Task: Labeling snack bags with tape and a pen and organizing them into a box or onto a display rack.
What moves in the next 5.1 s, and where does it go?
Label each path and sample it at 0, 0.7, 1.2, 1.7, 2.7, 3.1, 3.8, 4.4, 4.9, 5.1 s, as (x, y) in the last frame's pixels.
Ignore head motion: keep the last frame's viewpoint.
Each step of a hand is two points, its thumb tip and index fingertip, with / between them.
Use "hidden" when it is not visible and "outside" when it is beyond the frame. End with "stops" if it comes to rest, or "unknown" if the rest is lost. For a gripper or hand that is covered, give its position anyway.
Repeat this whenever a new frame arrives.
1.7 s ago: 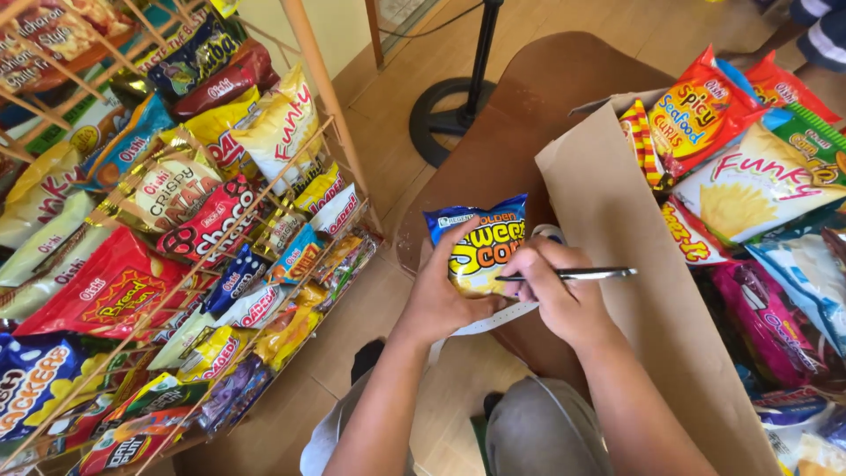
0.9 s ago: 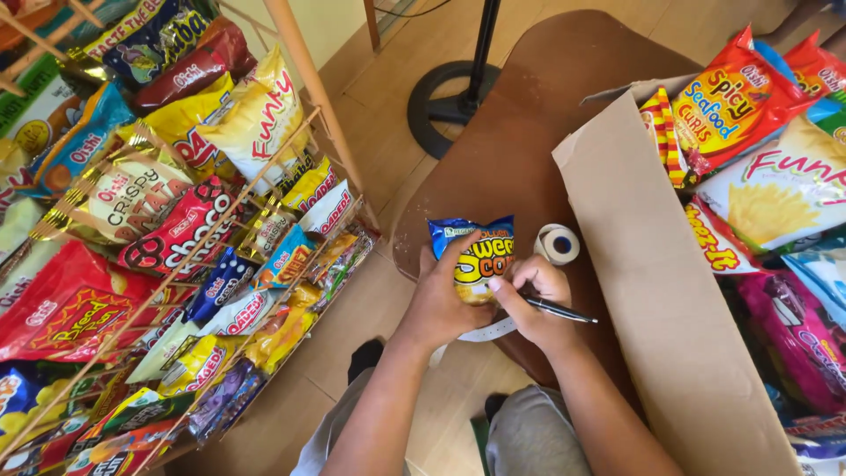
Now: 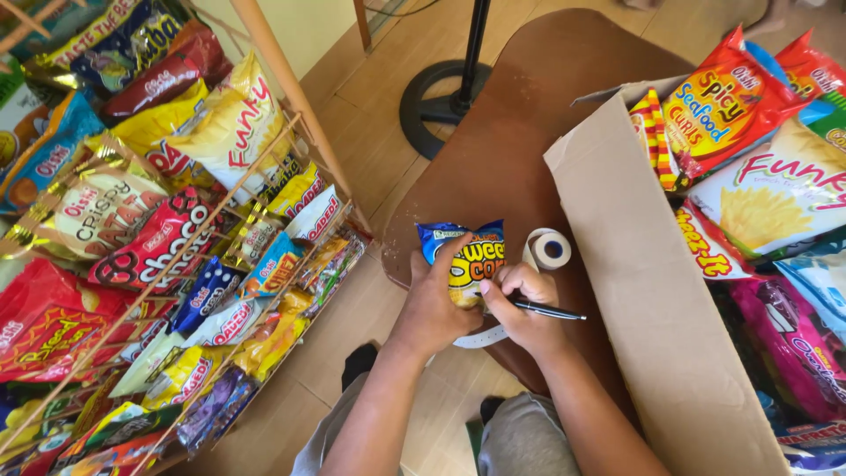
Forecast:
black pen: (538, 307) (542, 305) (536, 307) (533, 308) (536, 305) (540, 303) (538, 303) (536, 306) (563, 291) (561, 266)
right hand: (483, 284)/(509, 294) (486, 281)/(512, 297) (480, 286)/(509, 299) (478, 285)/(507, 302) (481, 283)/(508, 296) (483, 283)/(509, 295) (480, 286)/(507, 298) (479, 288)/(510, 299) (523, 271)/(535, 270) (525, 250)/(534, 236)

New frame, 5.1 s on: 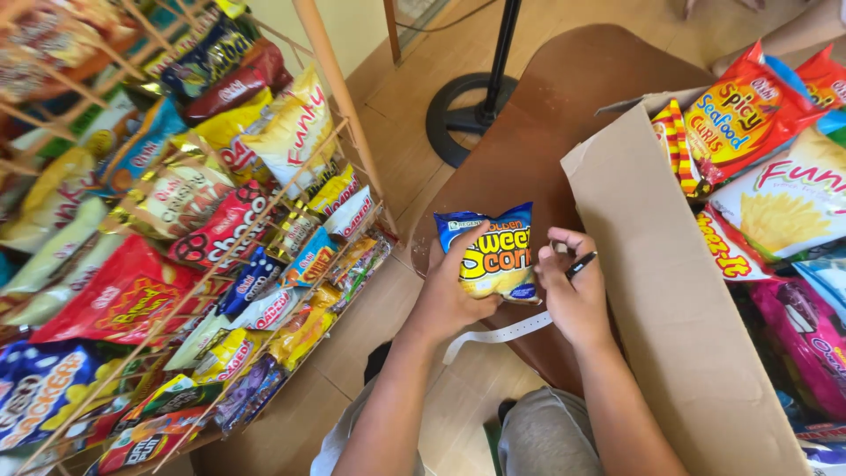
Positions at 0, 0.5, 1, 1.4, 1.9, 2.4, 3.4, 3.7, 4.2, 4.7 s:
blue and yellow Golden Sweet Corn snack bag: (490, 251) (370, 226) outside outside outside outside outside outside hidden hidden
black pen: (576, 267) (488, 232) outside outside outside outside (435, 189) (632, 253) outside outside
yellow and white Funky snack bag: (788, 198) (788, 198) (788, 198) (788, 198) (788, 198) (788, 198) (788, 198) (788, 198) (788, 206) (821, 196)
left hand: (495, 302)/(485, 224) (407, 294)/(248, 215) (35, 200)/outside outside outside outside (398, 239)/(375, 192) (581, 274)/(596, 241) (685, 194)/(711, 168) (751, 203)/(750, 163)
right hand: (543, 251)/(551, 238) (427, 235)/(427, 197) outside (78, 19)/outside (46, 21)/outside outside (390, 170)/(380, 159) (612, 229)/(589, 221) (823, 198)/(823, 202) (821, 196)/outside

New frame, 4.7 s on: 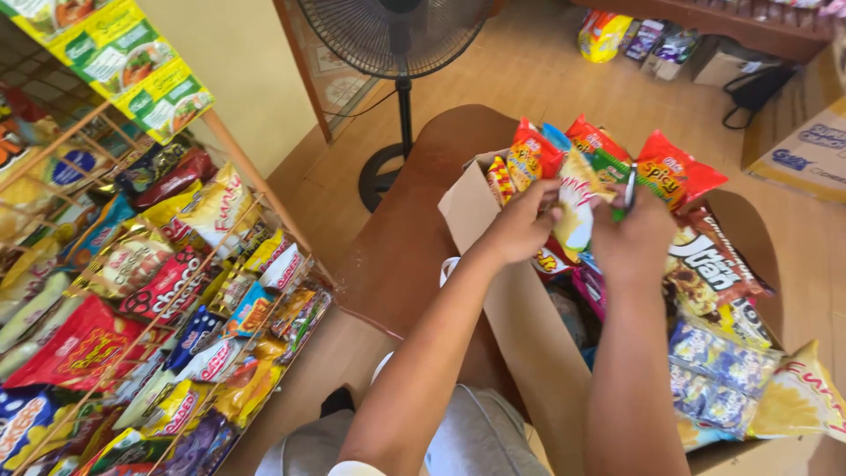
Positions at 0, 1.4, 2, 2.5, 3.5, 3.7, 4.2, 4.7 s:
black pen: (629, 190) (455, 269) (415, 265) (389, 269) (353, 268) (355, 264) (346, 265) (343, 267)
roll of white label tape: (449, 271) (441, 273) (391, 261) (358, 270) (332, 262) (332, 262) (324, 267) (323, 273)
yellow and white Funky snack bag: (576, 201) (321, 274) (242, 292) stops
left hand: (561, 212)/(560, 184) (358, 283)/(343, 273) (362, 282)/(361, 275) (354, 285)/(367, 283) (332, 277)/(334, 263) (330, 278)/(330, 263) (329, 282)/(309, 253) (329, 288)/(310, 253)
right hand: (596, 201)/(621, 191) (444, 281)/(448, 271) (397, 280)/(402, 266) (379, 278)/(375, 276) (334, 277)/(336, 265) (338, 274)/(340, 273) (331, 271)/(332, 275) (341, 262)/(336, 272)

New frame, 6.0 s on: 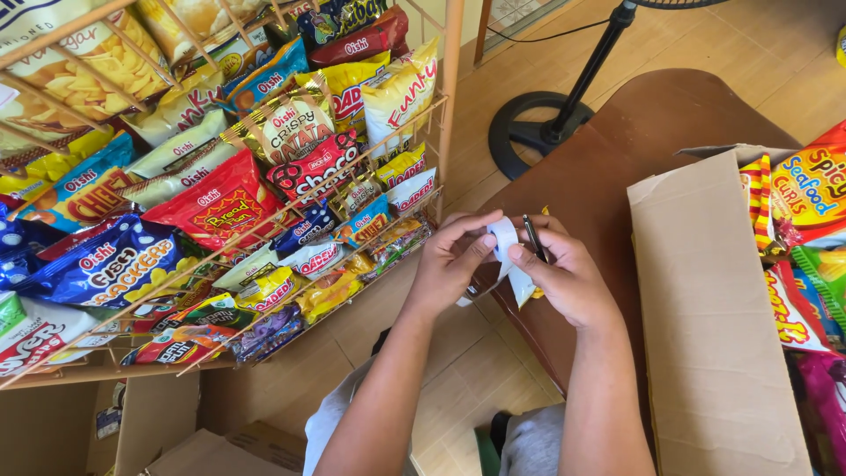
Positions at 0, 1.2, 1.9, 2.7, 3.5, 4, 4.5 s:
black pen: (534, 239) (534, 241) (535, 242) (532, 244) (526, 252) stops
left hand: (493, 240)/(499, 215) (486, 240)/(502, 225) (486, 239)/(502, 221) (505, 246)/(501, 231) (501, 254)/(501, 246) stops
right hand: (513, 249)/(504, 240) (514, 262)/(505, 251) (517, 257)/(503, 246) (512, 255)/(510, 242) (507, 266)/(508, 243) stops

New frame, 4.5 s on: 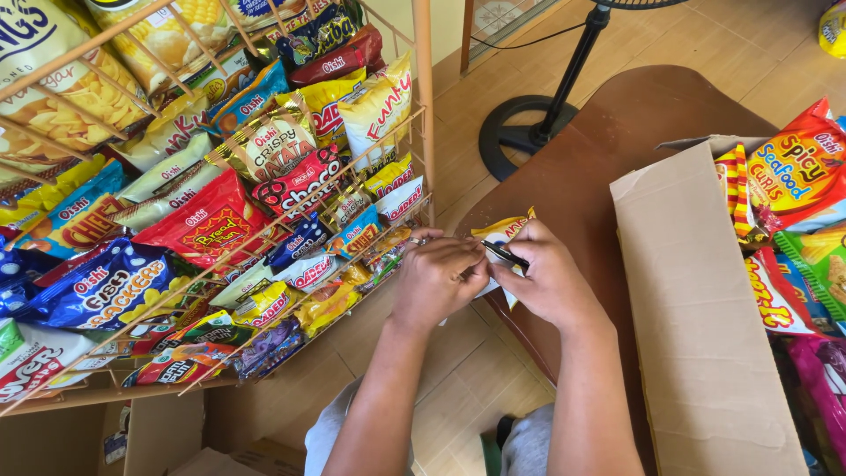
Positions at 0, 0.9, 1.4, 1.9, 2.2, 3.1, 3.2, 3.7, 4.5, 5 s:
black pen: (506, 255) (508, 257) (508, 255) (511, 251) (513, 249) (646, 247) (724, 258) (581, 246) (548, 245) (552, 243)
roll of white label tape: (489, 255) (491, 255) (489, 255) (493, 248) (495, 248) (621, 222) (706, 216) (574, 246) stops
yellow and white Funky snack bag: (508, 249) (508, 249) (508, 249) (508, 249) (508, 249) (508, 249) (508, 249) (508, 249) (508, 249) (538, 250)
left hand: (483, 257)/(483, 253) (485, 260)/(483, 254) (484, 256)/(484, 249) (484, 254)/(485, 235) (476, 255)/(488, 241) (487, 255)/(481, 253) (495, 253)/(489, 252) (505, 254)/(503, 255) (501, 253)/(504, 254) (503, 252)/(491, 249)
right hand: (493, 271)/(497, 257) (496, 270)/(498, 257) (492, 270)/(497, 254) (493, 261)/(500, 247) (493, 263)/(500, 246) (617, 239)/(637, 230) (671, 240)/(688, 237) (575, 256)/(581, 252) (524, 251)/(524, 257) (532, 250)/(532, 256)

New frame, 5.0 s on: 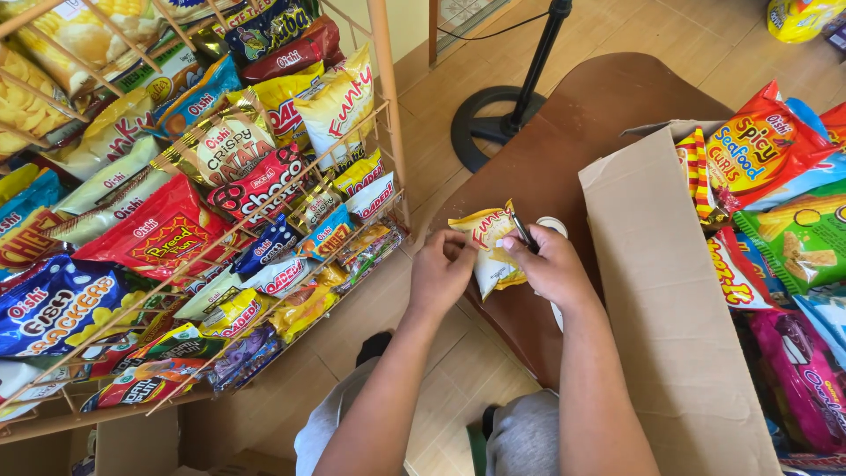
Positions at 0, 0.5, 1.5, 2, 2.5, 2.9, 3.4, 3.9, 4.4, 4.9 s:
black pen: (524, 234) (515, 247) (508, 256) (504, 253) (498, 255) (502, 250) (502, 245) stops
yellow and white Funky snack bag: (493, 250) (482, 262) (462, 269) (465, 268) (467, 267) (468, 261) (468, 256) stops
left hand: (475, 245)/(464, 243) (485, 277)/(441, 239) (464, 251)/(455, 239) (473, 239)/(472, 233) (470, 238)/(472, 231) (464, 235)/(463, 231) (463, 233)/(458, 223) (463, 232)/(460, 219) (455, 230)/(458, 219) (453, 229)/(458, 220)
right hand: (504, 242)/(505, 248) (498, 253)/(499, 258) (490, 267)/(488, 263) (485, 267)/(483, 264) (481, 268)/(483, 266) (480, 267)/(480, 265) (480, 261)/(481, 260) (480, 260)/(490, 258) (480, 257)/(495, 253) (479, 257)/(499, 253)

